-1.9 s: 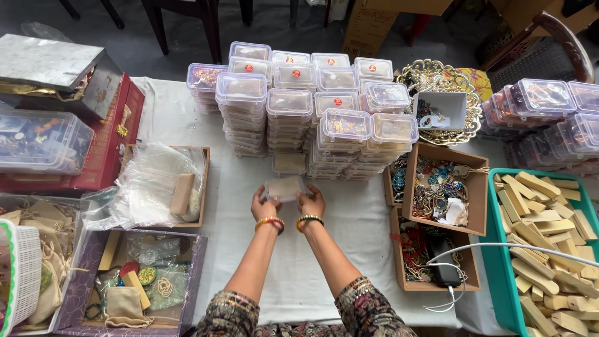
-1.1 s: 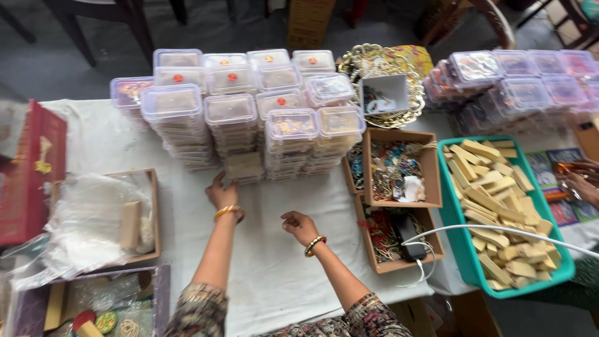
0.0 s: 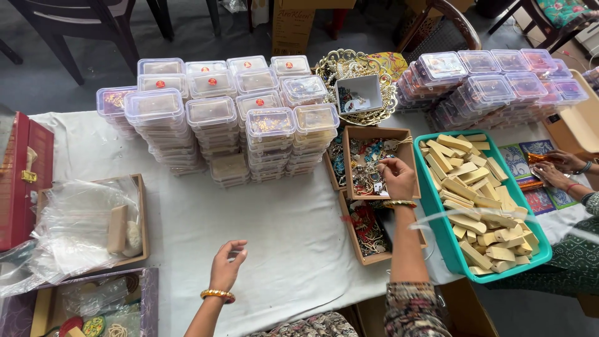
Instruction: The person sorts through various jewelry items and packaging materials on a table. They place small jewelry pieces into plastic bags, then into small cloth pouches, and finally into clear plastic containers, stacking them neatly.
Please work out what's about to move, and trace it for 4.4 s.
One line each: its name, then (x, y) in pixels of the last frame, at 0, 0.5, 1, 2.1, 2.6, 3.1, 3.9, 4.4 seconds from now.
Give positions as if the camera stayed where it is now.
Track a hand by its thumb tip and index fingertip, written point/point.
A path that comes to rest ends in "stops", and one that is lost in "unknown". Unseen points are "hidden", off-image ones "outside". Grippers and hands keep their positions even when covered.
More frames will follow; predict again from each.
dark cord jewelry piece: (379, 168) (296, 219) (258, 247) (254, 246) (257, 244) (260, 247) (237, 263) (214, 286)
left hand: (245, 251)/(246, 244) (301, 241)/(298, 213) (257, 243)/(267, 245) (240, 242)/(248, 236) (257, 243)/(266, 250) (263, 250)/(267, 251) (246, 265)/(228, 251) (217, 282)/(213, 284)
right hand: (384, 164)/(384, 162) (299, 212)/(295, 207) (292, 234)/(264, 213) (259, 248)/(253, 233) (262, 252)/(253, 237) (254, 268)/(246, 246) (244, 264)/(235, 259) (226, 288)/(212, 280)

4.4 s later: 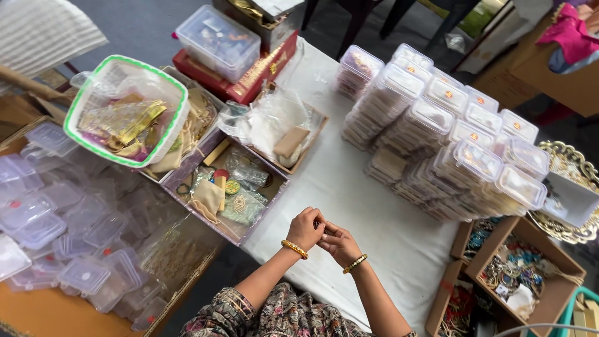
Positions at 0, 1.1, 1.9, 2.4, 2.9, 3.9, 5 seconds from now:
dark cord jewelry piece: (318, 225) (354, 247) (359, 255) (377, 247) (373, 257) (362, 253) (365, 255)
small clear zip bag: hidden hidden (277, 98) (367, 182) (355, 215) (356, 229) (365, 237)
left hand: (323, 224)/(320, 222) (276, 117)/(265, 105) (281, 105)/(277, 108) (367, 197)/(361, 196) (345, 229)/(354, 225) (356, 243)/(355, 241) (364, 244)/(363, 242)
right hand: (324, 234)/(317, 220) (359, 248)/(354, 240) (363, 254)/(359, 247) (381, 250)/(378, 240) (378, 258)/(375, 250) (363, 245)/(363, 245) (365, 262)/(366, 247)

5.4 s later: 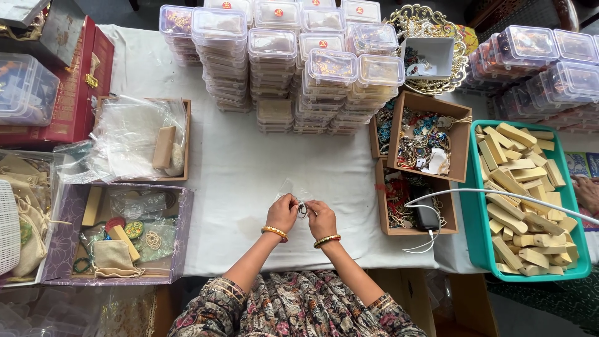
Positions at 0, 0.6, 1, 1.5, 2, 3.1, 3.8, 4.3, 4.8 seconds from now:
dark cord jewelry piece: (302, 210) (297, 208) (294, 207) (297, 203) (300, 200) (304, 195) (294, 208) (289, 205) (286, 202)
small clear zip bag: (295, 197) (293, 195) (296, 201) (297, 203) (299, 194) (306, 189) (294, 206) (292, 210) (288, 204)
left hand: (296, 205)/(294, 204) (297, 207)/(297, 205) (285, 210)/(289, 206) (287, 215)/(291, 197) (292, 192)/(290, 192) (296, 193)/(291, 194) (280, 208)/(276, 200) (288, 215)/(282, 208) (120, 191)/(124, 187)
right hand: (309, 208)/(307, 202) (311, 224)/(300, 211) (307, 206)/(319, 192) (315, 198)/(318, 187) (310, 198)/(312, 199) (312, 198)/(316, 197) (306, 207)/(312, 194) (299, 218)/(299, 212) (290, 201)/(289, 198)

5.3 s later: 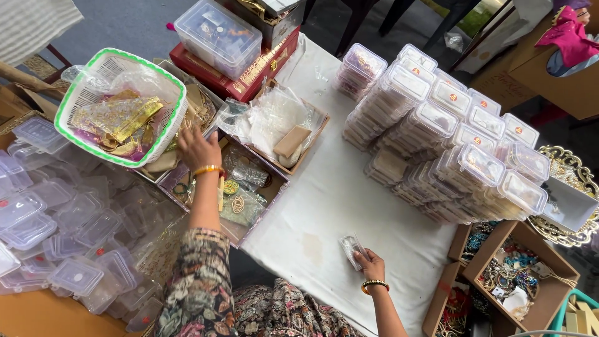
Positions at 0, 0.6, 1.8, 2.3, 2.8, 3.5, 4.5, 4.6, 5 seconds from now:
dark cord jewelry piece: (352, 250) (352, 251) (394, 269) (392, 277) hidden hidden hidden hidden hidden
small clear zip bag: (353, 252) (352, 252) (393, 272) (391, 281) (379, 274) (389, 270) hidden hidden hidden
green and gold cloth pouch: hidden hidden (356, 248) (348, 243) (345, 245) (368, 237) (359, 243) stops
left hand: (216, 133)/(196, 124) (200, 147)/(181, 141) (359, 271)/(358, 268) (362, 267)/(368, 261) (364, 263)/(363, 255) (372, 268)/(378, 263) (361, 268)/(369, 261) (355, 269)/(363, 261) (351, 274)/(357, 270)
right hand: (355, 251)/(355, 248) (356, 251)/(354, 250) (398, 277)/(397, 272) (396, 288)/(397, 282) (385, 282)/(387, 275) (387, 268)/(393, 266) (385, 267)/(382, 264) (385, 263)/(385, 258) (368, 258)/(379, 255)

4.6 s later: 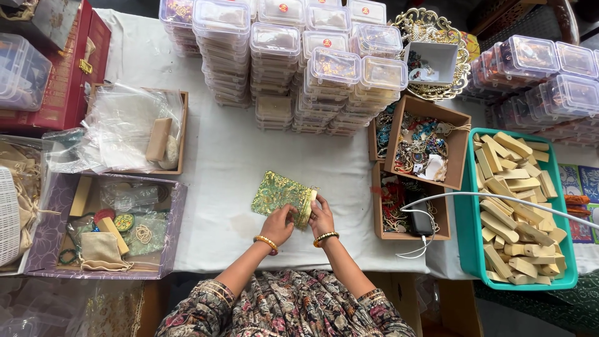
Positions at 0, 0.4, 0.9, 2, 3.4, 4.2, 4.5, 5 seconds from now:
left hand: (291, 223)/(293, 212) (289, 229)/(293, 222) (281, 224)/(288, 220) (267, 178)/(264, 185) (271, 216)/(283, 204) (268, 212)/(274, 193) (268, 206)/(256, 182) (279, 200)/(278, 183)
right hand: (315, 201)/(315, 195) (301, 204)/(311, 195) (304, 207)/(318, 188) (301, 190)/(302, 179) (297, 198)/(302, 187) (288, 212)/(283, 192) (279, 220)/(276, 199) (291, 200)/(291, 195)

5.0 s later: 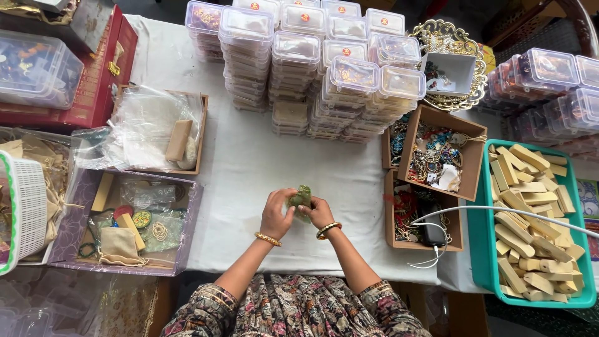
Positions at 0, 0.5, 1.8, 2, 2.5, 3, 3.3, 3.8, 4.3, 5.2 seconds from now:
green and gold cloth pouch: (301, 200) (297, 213) (266, 212) (261, 214) (298, 202) (302, 204) (300, 206) (304, 208) (304, 208) (306, 203)
large clear plastic bag with gold items: (125, 304) (125, 304) (125, 304) (125, 304) (125, 304) (125, 304) (125, 304) (130, 302) (80, 290) (79, 280)
left hand: (289, 206)/(289, 189) (294, 209)/(295, 203) (259, 212)/(250, 207) (251, 218)/(243, 210) (66, 268)/(57, 268) outside (87, 328)/(82, 332) (111, 318)/(107, 300) (101, 302)/(100, 293) (100, 289)/(84, 297)
right hand: (300, 206)/(300, 201) (297, 216)/(300, 192) (266, 213)/(266, 208) (262, 214)/(261, 209) (297, 203)/(299, 201) (300, 204)/(303, 203) (299, 206)/(301, 203) (303, 209)/(304, 205) (302, 208)/(304, 203) (304, 205)/(306, 200)

